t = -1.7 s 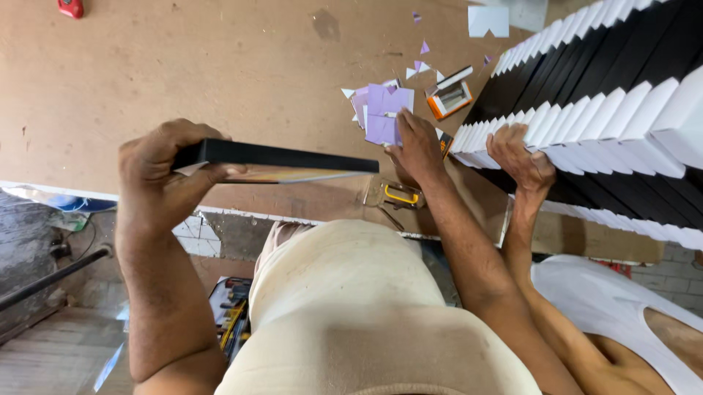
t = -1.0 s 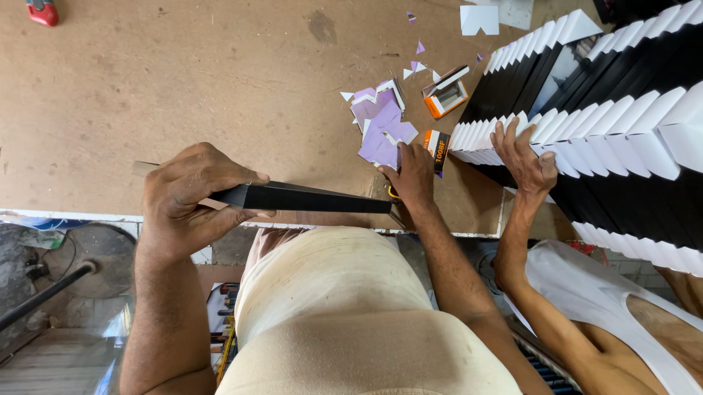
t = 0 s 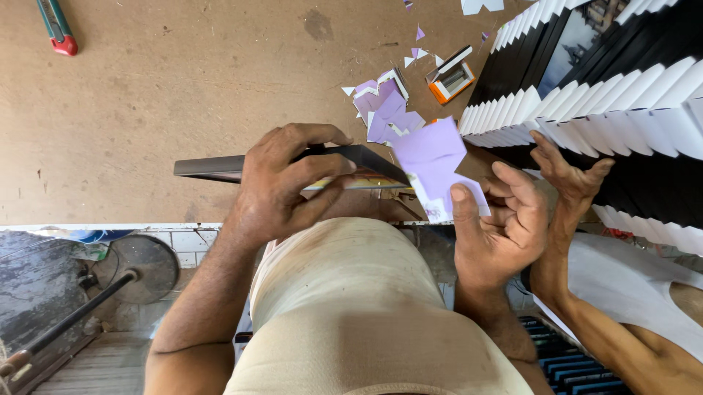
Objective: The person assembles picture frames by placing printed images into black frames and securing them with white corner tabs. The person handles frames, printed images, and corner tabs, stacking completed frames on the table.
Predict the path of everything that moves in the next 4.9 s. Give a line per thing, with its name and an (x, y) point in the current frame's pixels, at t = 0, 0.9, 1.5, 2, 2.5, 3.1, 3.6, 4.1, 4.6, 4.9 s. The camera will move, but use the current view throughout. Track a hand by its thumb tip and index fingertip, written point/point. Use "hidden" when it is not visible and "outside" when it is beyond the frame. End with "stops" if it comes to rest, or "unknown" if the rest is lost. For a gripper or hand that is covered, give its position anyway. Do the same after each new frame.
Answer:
black frame with sunset print: (297, 172) (300, 172) (291, 174) (297, 178) (302, 176) (259, 142) (262, 151) (264, 151) (267, 159) (268, 176)
metal and yellow staple gun: (409, 197) (409, 197) hidden hidden hidden (396, 196) (359, 189) (382, 192) (400, 197) (400, 197)
white and purple corner tab: (439, 170) (448, 144) (353, 161) (369, 190) (348, 175) (346, 168) (346, 177) (344, 178) (347, 182) (380, 141)
white and purple corner tab: hidden hidden hidden hidden hidden hidden hidden (394, 122) (399, 117) (408, 127)
left hand: (354, 188)/(344, 163) (347, 174)/(337, 133) (341, 168)/(311, 138) (355, 209)/(343, 181) (337, 194)/(338, 163) (350, 185)/(345, 175) (350, 192)/(341, 184) (318, 212)/(308, 188) (250, 242)/(247, 233) (241, 228)/(244, 213)
right hand: (450, 189)/(495, 166) (452, 172)/(463, 162) (385, 173)/(394, 159) (380, 189)/(380, 178) (401, 164)/(409, 169) (393, 207)/(409, 202) (356, 200)/(378, 200) (380, 189)/(399, 187) (395, 104)/(414, 115) (420, 106)/(420, 118)

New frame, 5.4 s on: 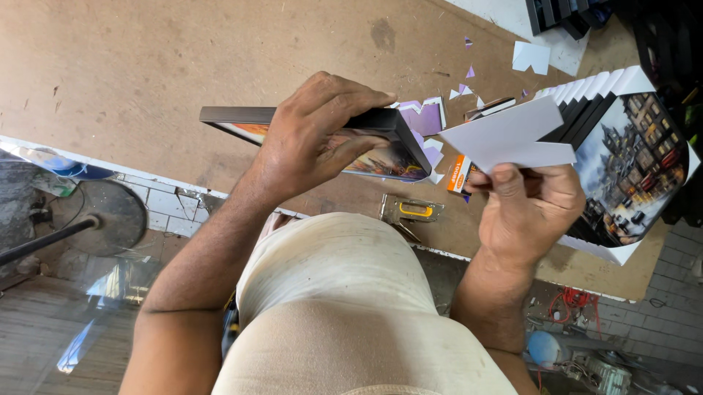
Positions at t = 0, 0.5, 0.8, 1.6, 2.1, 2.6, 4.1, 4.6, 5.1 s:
black frame with sunset print: (321, 139) (313, 142) (319, 143) (335, 148) (293, 123) (293, 127) (323, 176) (307, 158) (317, 169)
metal and yellow staple gun: (411, 212) (411, 212) (411, 212) (411, 212) (406, 209) (380, 188) (411, 202) stops
white and purple corner tab: hidden hidden hidden hidden (344, 69) (344, 69) (198, 157) (204, 158) (210, 159)
white and purple corner tab: (507, 136) (395, 127) (397, 125) (381, 146) (364, 173) (363, 175) (416, 189) hidden hidden
white and purple corner tab: hidden hidden hidden hidden (423, 150) (423, 150) (456, 128) (379, 154) (376, 170)
left hand: (379, 154)/(384, 102) (387, 137)/(373, 88) (383, 147)/(385, 124) (376, 164)/(382, 130) (366, 188)/(362, 178) (365, 191)/(358, 180) (333, 181)/(332, 151) (369, 168)/(362, 121) (365, 185)/(349, 169)
right hand: (496, 165)/(504, 156) (419, 149)/(433, 139) (419, 153)/(434, 141) (419, 151)/(421, 156) (404, 228)/(415, 216) (372, 200)/(389, 204) (470, 146)/(474, 148) (400, 169)/(413, 157) (395, 178)/(402, 164)

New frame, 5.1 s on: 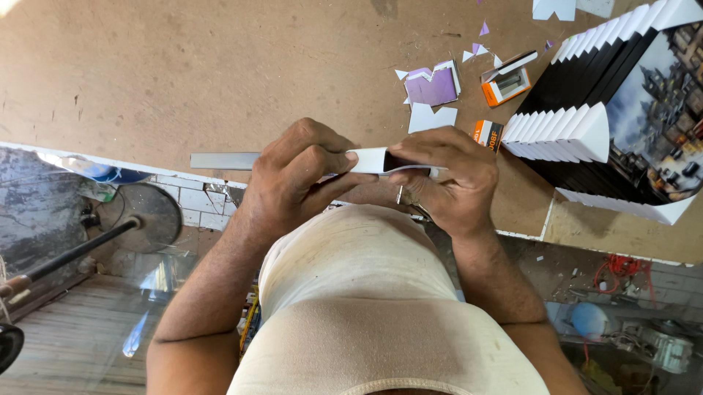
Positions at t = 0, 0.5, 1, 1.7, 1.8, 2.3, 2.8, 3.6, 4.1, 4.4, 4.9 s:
black frame with sunset print: (313, 165) (323, 161) (290, 116) (293, 121) (293, 120) (294, 113) (285, 140) (299, 153) (304, 157) (318, 164) (291, 133)
metal and yellow staple gun: (409, 200) (411, 198) (411, 197) (381, 176) (380, 175) (409, 188) (419, 200) stops
white and purple corner tab: (205, 165) (211, 165) (223, 73) (223, 73) (223, 73) (223, 73) (176, 97) hidden hidden hidden (400, 105)
white and purple corner tab: hidden hidden (340, 49) (340, 49) (340, 49) (340, 49) (315, 62) (188, 145) (192, 150) (213, 145) (171, 158)
white and purple corner tab: (373, 161) (373, 154) (369, 167) (369, 160) (369, 160) (368, 158) (394, 151) hidden hidden hidden hidden
white and purple corner tab: (432, 118) (432, 118) (432, 118) (432, 118) (432, 118) (432, 118) (420, 124) (376, 143) (368, 135) (387, 174) (373, 145)
left hand: (363, 179)/(344, 164) (362, 173)/(363, 138) (371, 179)/(363, 169) (370, 180)/(362, 169) (370, 181)/(363, 169) (312, 199)/(302, 178) (246, 226)/(245, 214) (358, 164)/(342, 106) (354, 161)/(335, 142) (368, 192)/(362, 161) (354, 174)/(357, 141)
right hand: (397, 166)/(403, 150) (412, 148)/(417, 155) (406, 215)/(416, 204) (375, 186)/(395, 191) (374, 185)/(394, 190) (404, 182)/(425, 184) (428, 129)/(448, 134) (406, 156)/(433, 131) (401, 162)/(422, 141) (388, 147)/(382, 157) (419, 171)/(432, 163)

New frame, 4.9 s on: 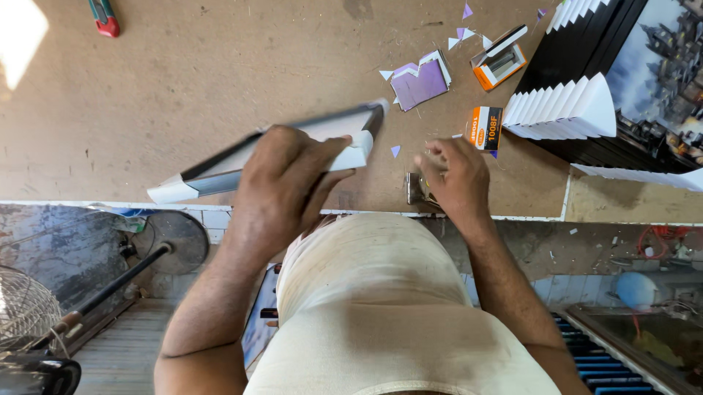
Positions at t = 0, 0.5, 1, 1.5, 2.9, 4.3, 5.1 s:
black frame with sunset print: (275, 151) (284, 125) (283, 125) (303, 122) (701, 84) outside outside
black frame with dark red print: hidden hidden hidden hidden hidden outside (338, 140)
metal and yellow staple gun: (420, 190) (412, 186) (384, 172) (445, 186) (444, 172) stops
white and purple corner tab: (379, 105) (320, 50) (320, 50) (335, 50) hidden hidden hidden
white and purple corner tab: (172, 191) (210, 96) (210, 96) (226, 95) hidden hidden hidden
white and purple corner tab: (350, 154) (368, 156) (365, 155) (376, 161) hidden hidden hidden
left hand: (340, 182)/(337, 150) (369, 176)/(365, 164) (369, 175)/(362, 166) (325, 193)/(317, 184) (553, 135)/(567, 76) outside (299, 160)/(278, 133)
right hand: (413, 164)/(426, 155) (409, 200)/(425, 194) (375, 181)/(395, 182) (427, 190)/(450, 183) (644, 200)/(657, 197) (550, 239)/(561, 225) (402, 85)/(424, 70)

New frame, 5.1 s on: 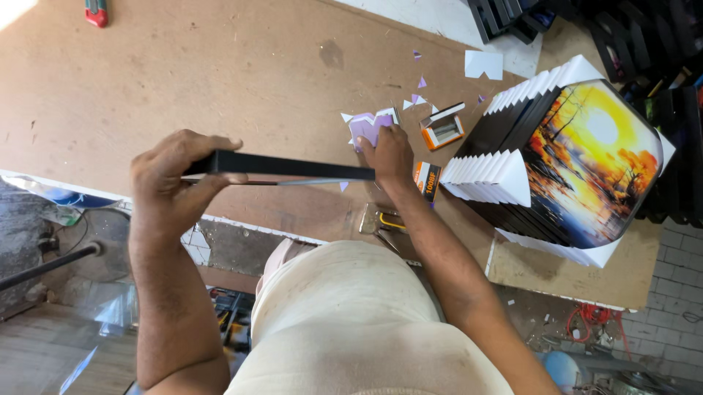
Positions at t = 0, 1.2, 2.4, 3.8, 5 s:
black frame with dark red print: (280, 170) (254, 186) (259, 184) (261, 170) (257, 196)
stained white corner tab: hidden hidden (375, 140) (390, 170) hidden
torn purple and white corner tab: hidden hidden hidden (338, 116) (389, 121)
left hand: (243, 181)/(227, 153) (281, 198)/(283, 161) (291, 193)/(290, 152) (310, 175)/(309, 140) (272, 213)/(264, 183)
right hand: (359, 148)/(378, 140) (371, 140)/(379, 139) (385, 141)/(393, 140) (408, 197)/(415, 190) (384, 149)/(392, 139)

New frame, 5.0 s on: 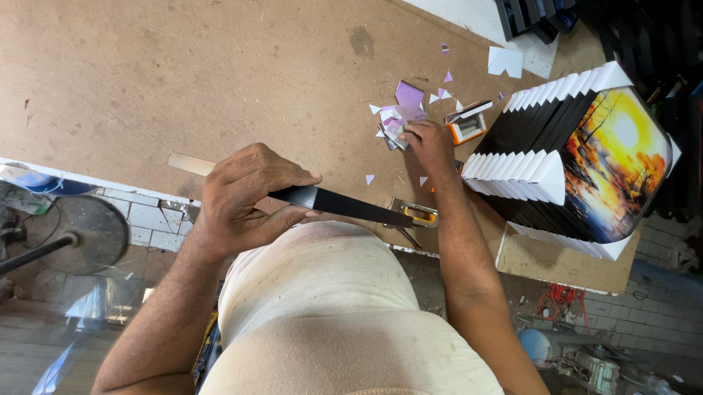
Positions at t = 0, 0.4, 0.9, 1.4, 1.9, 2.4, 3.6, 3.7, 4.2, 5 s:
black frame with dark red print: (302, 197) (300, 190) (332, 185) (339, 189) (350, 181) (350, 194) (360, 173) (359, 173) (360, 176) (346, 192)
torn purple and white corner tab: (409, 108) (440, 114) (425, 163) (386, 136) (381, 106) (424, 179) (504, 187) (475, 183) (417, 181) (379, 219)
pale greenish corner tab: hidden (464, 106) (444, 169) (503, 212) (436, 252) hidden hidden hidden hidden hidden
left hand: (318, 216)/(310, 183) (317, 209)/(307, 173) (419, 206)/(399, 198) (356, 163)/(336, 175) (363, 139)/(346, 150) (415, 216)/(427, 191) (398, 190)/(410, 155) (405, 198)/(416, 154) (406, 185)/(404, 154) (374, 221)/(391, 191)
right hand: (400, 136)/(408, 125) (464, 133)/(464, 130) (445, 192)/(459, 193) (529, 238)/(532, 234) (497, 249)/(510, 244) (425, 215)/(448, 182) (491, 211)/(500, 206) (470, 208)/(484, 200) (425, 200)/(440, 188) (383, 188)/(378, 204)

